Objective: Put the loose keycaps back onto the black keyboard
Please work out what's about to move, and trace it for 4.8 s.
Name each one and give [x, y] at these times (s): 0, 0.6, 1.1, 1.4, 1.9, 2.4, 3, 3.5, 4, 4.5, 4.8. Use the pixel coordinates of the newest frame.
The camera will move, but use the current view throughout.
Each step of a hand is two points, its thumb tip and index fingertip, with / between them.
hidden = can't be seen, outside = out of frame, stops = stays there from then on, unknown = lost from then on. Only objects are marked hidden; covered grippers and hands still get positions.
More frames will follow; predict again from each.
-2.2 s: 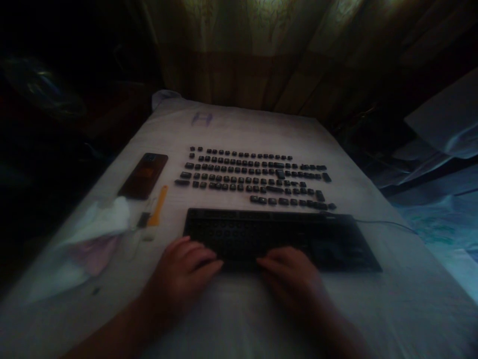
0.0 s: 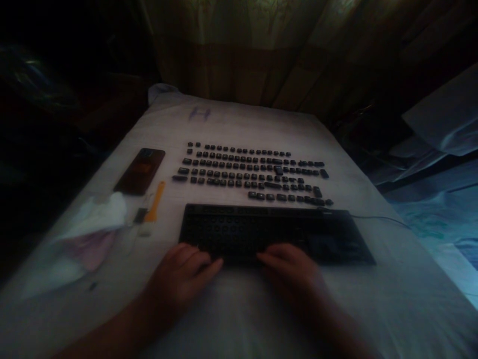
long black spacebar keycap: [238, 260] [239, 263] [239, 262] [240, 269] [248, 292] [253, 317] [252, 314] [251, 302] [251, 293] [248, 284] [251, 295]
left hand: [204, 271]/[220, 264] [204, 270]/[220, 263] [206, 271]/[221, 263] [208, 271]/[222, 263] [207, 274]/[224, 265] [209, 275]/[224, 265] [220, 263]/[224, 256] [219, 261]/[224, 254] [219, 263]/[225, 255] [218, 262]/[225, 254] [213, 260]/[218, 248]
right hand: [271, 264]/[256, 258] [270, 264]/[257, 257] [270, 261]/[254, 257] [266, 261]/[254, 256] [264, 260]/[252, 254] [262, 260]/[251, 255] [266, 262]/[254, 256] [267, 262]/[253, 256] [268, 262]/[253, 255] [266, 261]/[252, 255] [271, 263]/[257, 250]

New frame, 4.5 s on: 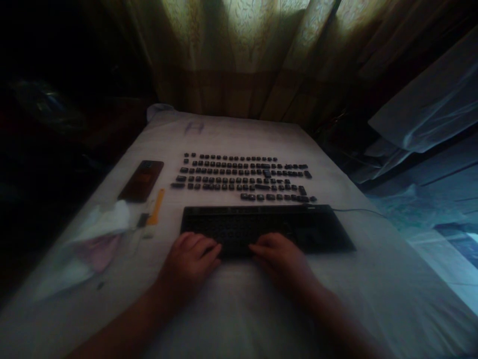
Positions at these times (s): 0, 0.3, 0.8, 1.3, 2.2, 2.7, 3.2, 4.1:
black keyboard: [261, 229] [261, 229] [261, 229] [261, 229] [258, 232] [256, 230] [241, 231] [241, 234]
long black spacebar keycap: [235, 252] [236, 256] [233, 260] [237, 258] [231, 292] [231, 292] [231, 292] hidden
left hand: [215, 255]/[222, 248] [210, 253]/[215, 243] [207, 255]/[216, 248] [213, 263]/[223, 253] [200, 253]/[199, 220] [197, 250]/[196, 220] [189, 249]/[186, 218] [178, 236]/[179, 217]
right hand: [259, 253]/[246, 249] [263, 254]/[250, 244] [259, 260]/[245, 253] [258, 260]/[249, 251] [327, 224]/[333, 212] [332, 223]/[334, 214] [323, 224]/[319, 217] [243, 196]/[245, 188]

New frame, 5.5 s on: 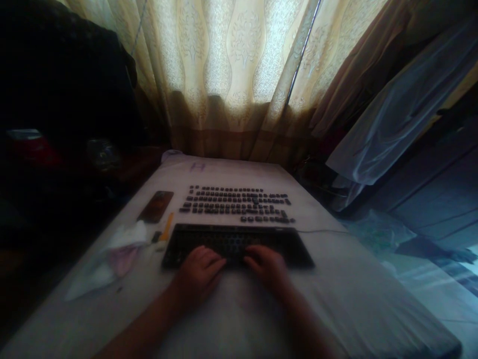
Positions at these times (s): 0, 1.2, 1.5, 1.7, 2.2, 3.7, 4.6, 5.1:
left hand: [218, 271]/[227, 262] [228, 273]/[236, 262] [228, 274]/[236, 263] [228, 274]/[236, 263] [227, 273]/[236, 264] [229, 272]/[234, 265] [227, 272]/[234, 265] [224, 272]/[235, 264]
right hand: [248, 258]/[244, 251] [240, 263]/[236, 260] [241, 264]/[236, 258] [241, 263]/[236, 259] [240, 263]/[235, 259] [239, 266]/[235, 262] [250, 257]/[242, 254] [254, 221]/[250, 221]

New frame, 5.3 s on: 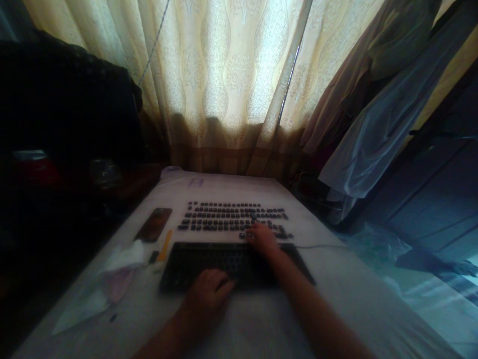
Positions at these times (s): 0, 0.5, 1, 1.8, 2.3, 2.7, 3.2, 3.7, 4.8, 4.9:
small black keycap: [243, 235] [242, 235] [246, 244] [247, 275] [245, 281] [245, 282] [244, 283] [246, 282] hidden hidden
left hand: [224, 292]/[234, 285] [224, 295]/[235, 286] [224, 294]/[235, 285] [226, 294]/[238, 286] [233, 296]/[243, 283] [236, 295]/[244, 285] [236, 294]/[242, 287] [235, 294]/[242, 285] [228, 292]/[242, 284] [228, 293]/[241, 284]
right hand: [248, 236]/[246, 235] [242, 235]/[242, 229] [250, 247]/[247, 244] [251, 283]/[247, 281] [248, 283]/[248, 283] [249, 283]/[246, 282] [247, 282]/[245, 286] [251, 277]/[245, 279] [298, 255]/[297, 249] [297, 255]/[296, 250]

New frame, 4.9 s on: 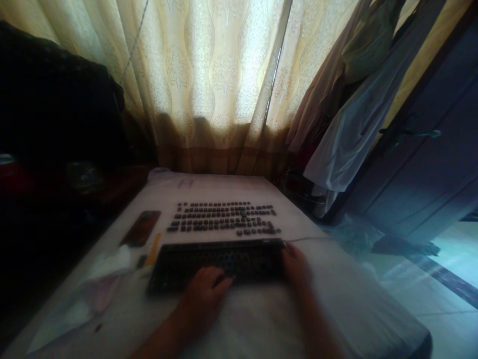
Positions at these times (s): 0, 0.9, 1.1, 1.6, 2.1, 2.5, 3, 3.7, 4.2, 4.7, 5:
small black keycap: [240, 232] [240, 232] [240, 232] [239, 230] [244, 273] [236, 278] stops
left hand: [219, 291]/[231, 281] [217, 291]/[229, 280] [217, 290]/[228, 280] [217, 290]/[228, 280] [222, 290]/[230, 282] [225, 293]/[233, 286] [228, 295]/[236, 282] [231, 292]/[238, 281] stops
right hand: [285, 249]/[284, 244] [250, 232]/[247, 232] [240, 233]/[241, 229] [238, 231]/[239, 227] [248, 273]/[243, 268] [243, 280]/[237, 275] [241, 282]/[236, 277] [241, 281]/[236, 278] [242, 280]/[235, 276] [241, 280]/[234, 278] [244, 277]/[237, 276]

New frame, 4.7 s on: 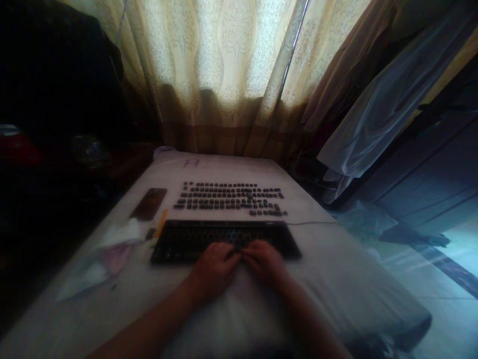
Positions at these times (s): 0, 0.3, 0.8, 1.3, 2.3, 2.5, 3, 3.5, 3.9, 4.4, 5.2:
small black keycap: [253, 212] [253, 212] [253, 212] [253, 212] [252, 215] [250, 237] [250, 250] [251, 253] [251, 254] [250, 254] hidden
left hand: [234, 266]/[240, 258] [234, 266]/[240, 257] [232, 265]/[241, 256] [228, 265]/[239, 256] [231, 264]/[241, 255] [232, 264]/[241, 255] [232, 265]/[242, 255] [240, 266]/[249, 255] stops
right hand: [244, 256]/[237, 253] [246, 253]/[239, 251] [251, 245]/[245, 245] [255, 213]/[257, 210] [253, 219]/[251, 216] [255, 240]/[251, 236] [255, 256]/[250, 253] [253, 256]/[248, 254] [254, 255]/[248, 254] [254, 254]/[248, 254] [289, 231]/[284, 227]

